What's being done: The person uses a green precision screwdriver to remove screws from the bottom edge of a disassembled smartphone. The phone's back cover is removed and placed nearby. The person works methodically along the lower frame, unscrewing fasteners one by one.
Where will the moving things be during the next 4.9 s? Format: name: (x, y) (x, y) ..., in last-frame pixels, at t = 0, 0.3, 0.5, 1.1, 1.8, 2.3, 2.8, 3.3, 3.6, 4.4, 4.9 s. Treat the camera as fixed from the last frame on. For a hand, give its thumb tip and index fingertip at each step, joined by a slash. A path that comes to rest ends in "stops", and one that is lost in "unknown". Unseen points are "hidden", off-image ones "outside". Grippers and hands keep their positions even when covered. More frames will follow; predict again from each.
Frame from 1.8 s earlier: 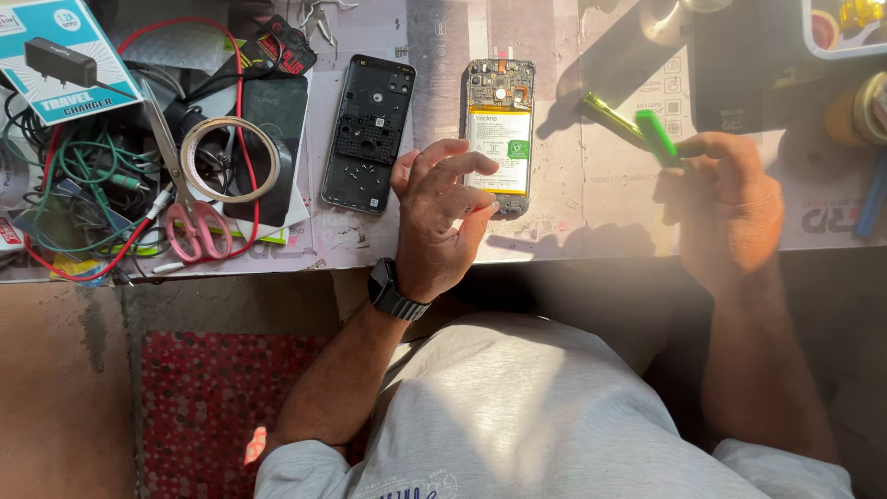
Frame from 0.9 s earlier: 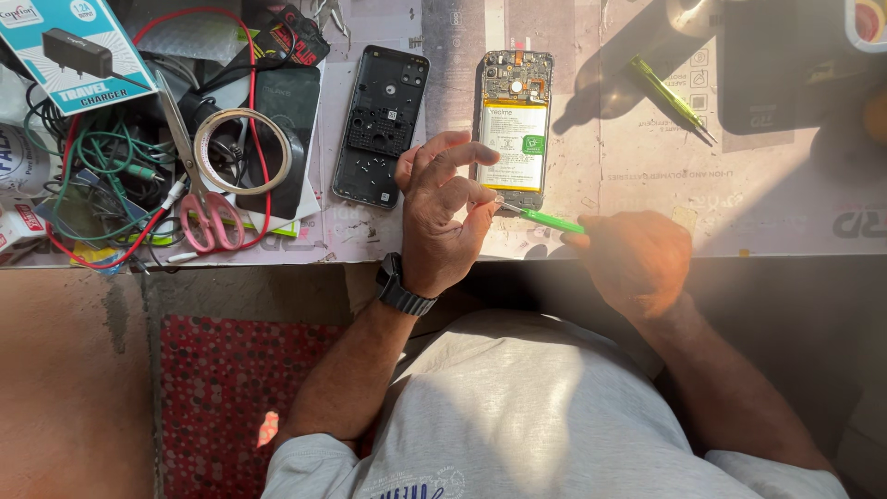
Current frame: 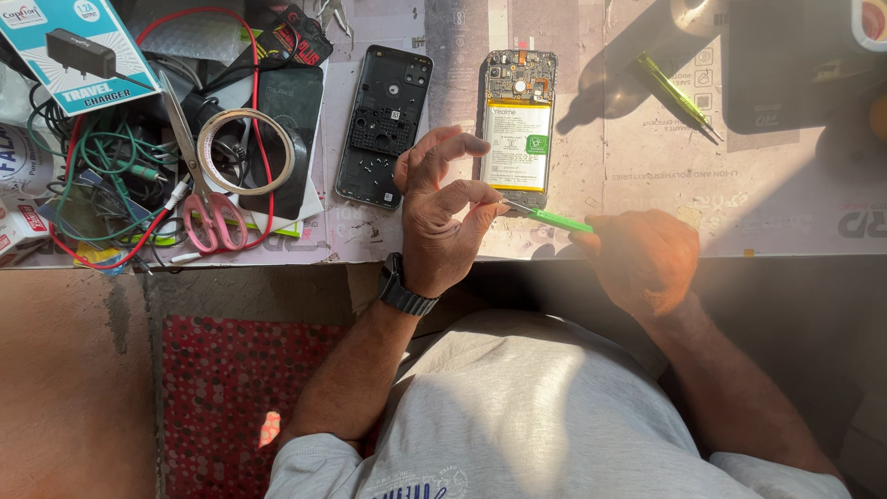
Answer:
green utility knife: (564, 222) (564, 222) (565, 220) (567, 220) (568, 220) (568, 217) (569, 220) (568, 220) (568, 223) (590, 216) (604, 213)
left hand: (507, 206)/(499, 208) (507, 206)/(499, 206) (507, 206)/(498, 208) (508, 205)/(500, 208) (507, 207)/(499, 207) (508, 208)/(500, 208) (508, 208)/(500, 207) (508, 210)/(499, 209) (509, 211)/(501, 209) (479, 202)/(471, 200) (363, 175)/(359, 164)
right hand: (562, 224)/(586, 217) (567, 225)/(588, 219) (567, 225)/(586, 217) (565, 226)/(586, 219) (562, 223)/(582, 216) (565, 220)/(584, 216) (562, 223)/(582, 216) (562, 222)/(582, 215) (563, 224)/(580, 215) (609, 220)/(611, 220) (624, 219)/(623, 219)

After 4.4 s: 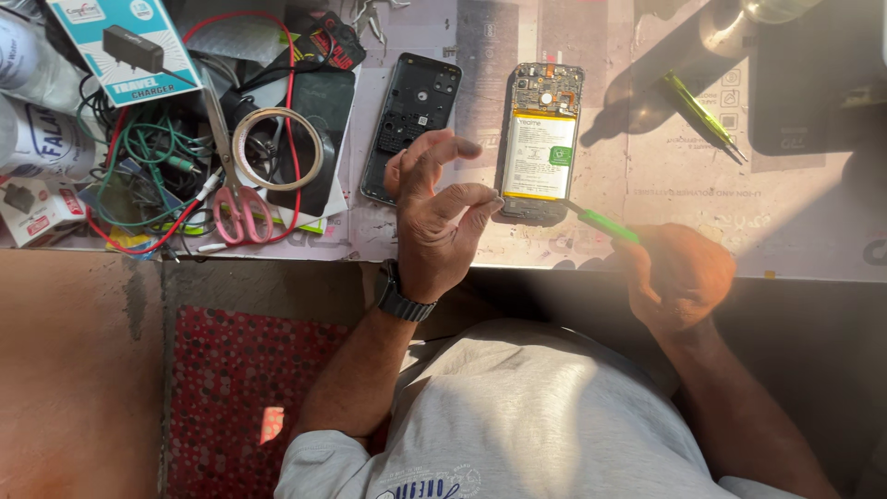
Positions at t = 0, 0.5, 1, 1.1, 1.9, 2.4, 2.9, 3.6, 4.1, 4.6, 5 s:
green utility knife: (611, 227) (627, 225) (774, 162) (815, 144) (835, 125) (619, 246) (623, 248) (622, 246) (631, 243) stops
left hand: (502, 207)/(495, 204) (391, 173)/(389, 162) (518, 196)/(512, 174) (513, 192)/(511, 166) (501, 190)/(506, 166) (530, 233)/(528, 194) (529, 230)/(532, 182) (532, 229)/(537, 188) (530, 227)/(534, 197) stops
right hand: (629, 232)/(631, 232) (644, 232)/(643, 232) (759, 231)/(780, 179) (810, 210)/(824, 163) (837, 178)/(856, 130) (617, 249)/(651, 249) (622, 253)/(653, 254) (624, 253)/(658, 255) (631, 253)/(666, 255) (644, 252)/(675, 251) (641, 254)/(666, 251)

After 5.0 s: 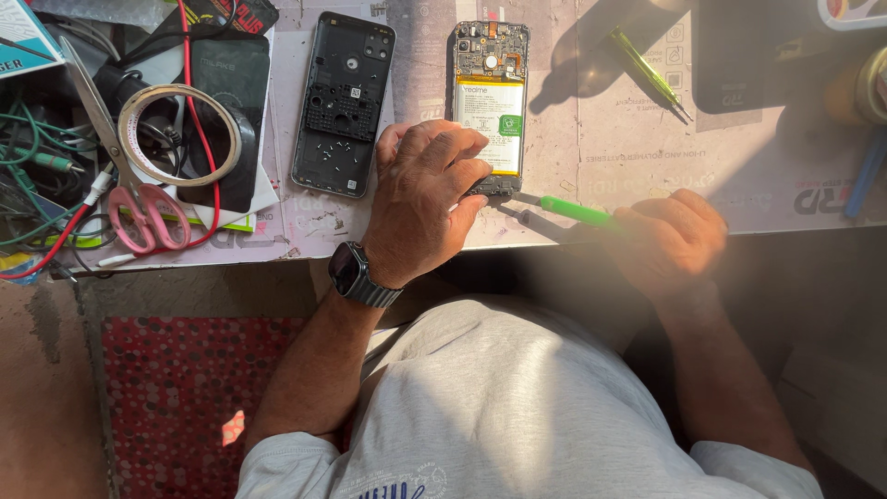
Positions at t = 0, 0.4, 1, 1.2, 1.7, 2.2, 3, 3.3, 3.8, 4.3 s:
green utility knife: (586, 215) (584, 214) (622, 214) (621, 211) (622, 214) (713, 139) (608, 229) (637, 216) (672, 203) (665, 199)
small black plastic speaker cover: (498, 184) (495, 186) (387, 154) (369, 160) (324, 175) stops
left hand: (485, 204)/(487, 171) (489, 206)/(488, 173) (393, 172)/(379, 151) (328, 186)/(316, 165) (361, 191)/(346, 145) (472, 216)/(461, 175) (473, 216)/(469, 184) (483, 221)/(474, 180) (484, 222)/(472, 172) (484, 220)/(472, 183)
right hand: (597, 223)/(621, 219) (600, 218)/(622, 219) (605, 215)/(647, 215) (607, 219)/(644, 212) (615, 216)/(650, 211) (710, 186)/(722, 170) (592, 238)/(600, 212) (624, 221)/(633, 193) (671, 194)/(682, 181) (661, 197)/(671, 181)

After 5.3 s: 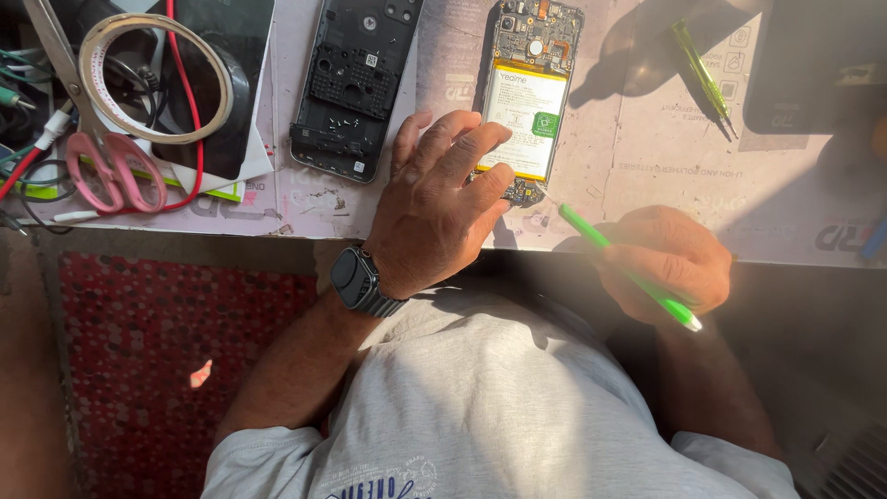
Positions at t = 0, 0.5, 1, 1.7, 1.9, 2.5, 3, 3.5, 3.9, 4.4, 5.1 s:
green utility knife: (621, 261) (606, 263) (604, 263) (586, 268) (582, 267) (614, 265) (605, 260) (605, 260) (605, 257) stops
right hand: (598, 251)/(610, 243) (582, 260)/(588, 247) (579, 258)/(584, 247) (565, 267)/(572, 259) (564, 269)/(566, 262) (586, 255)/(603, 241) (583, 245)/(601, 229) (580, 258)/(599, 229) (586, 248)/(599, 228) stops

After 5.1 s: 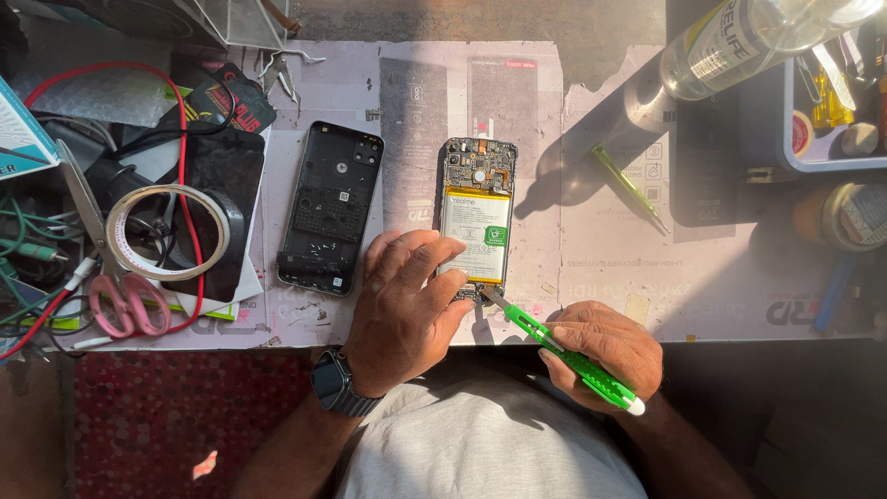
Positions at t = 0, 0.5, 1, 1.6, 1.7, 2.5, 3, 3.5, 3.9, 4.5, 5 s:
green utility knife: (565, 352) (564, 351) (567, 350) (565, 351) (567, 352) (568, 351) (585, 348) (567, 362) (553, 363) (556, 364) (580, 366)
left hand: (471, 310)/(463, 280) (470, 310)/(460, 282) (475, 309)/(463, 282) (474, 310)/(463, 283) (475, 310)/(462, 283) (473, 310)/(463, 283) (473, 309)/(463, 283) (473, 310)/(463, 282) (473, 310)/(462, 283) (471, 309)/(462, 284) (449, 299)/(460, 278)
right hand: (544, 346)/(555, 327) (543, 341)/(554, 326) (544, 338)/(560, 324) (540, 341)/(557, 326) (540, 340)/(558, 326) (543, 337)/(559, 320) (570, 341)/(579, 319) (547, 357)/(549, 346) (545, 377)/(532, 364) (551, 367)/(551, 353) (561, 358)/(567, 344)

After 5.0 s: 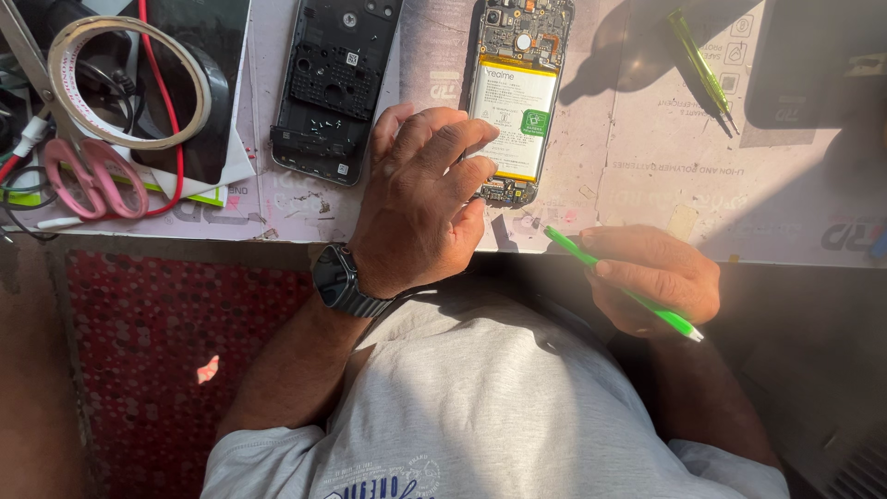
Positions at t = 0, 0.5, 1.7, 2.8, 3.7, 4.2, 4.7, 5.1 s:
green utility knife: (615, 277) (592, 278) (566, 282) (551, 276) (610, 280) (592, 273) (602, 267) (601, 310)
left hand: (472, 197)/(489, 169) (472, 194)/(491, 166) (465, 196)/(487, 166) (487, 195)/(490, 184) (485, 198)/(487, 186) (489, 205)/(485, 189) (494, 200)/(479, 183) (493, 251)/(482, 244)
right hand: (592, 269)/(605, 251) (575, 268)/(581, 266) (547, 277)/(552, 271) (537, 283)/(539, 277) (583, 257)/(604, 261) (568, 255)/(580, 251) (571, 246)/(591, 243) (573, 302)/(587, 293)

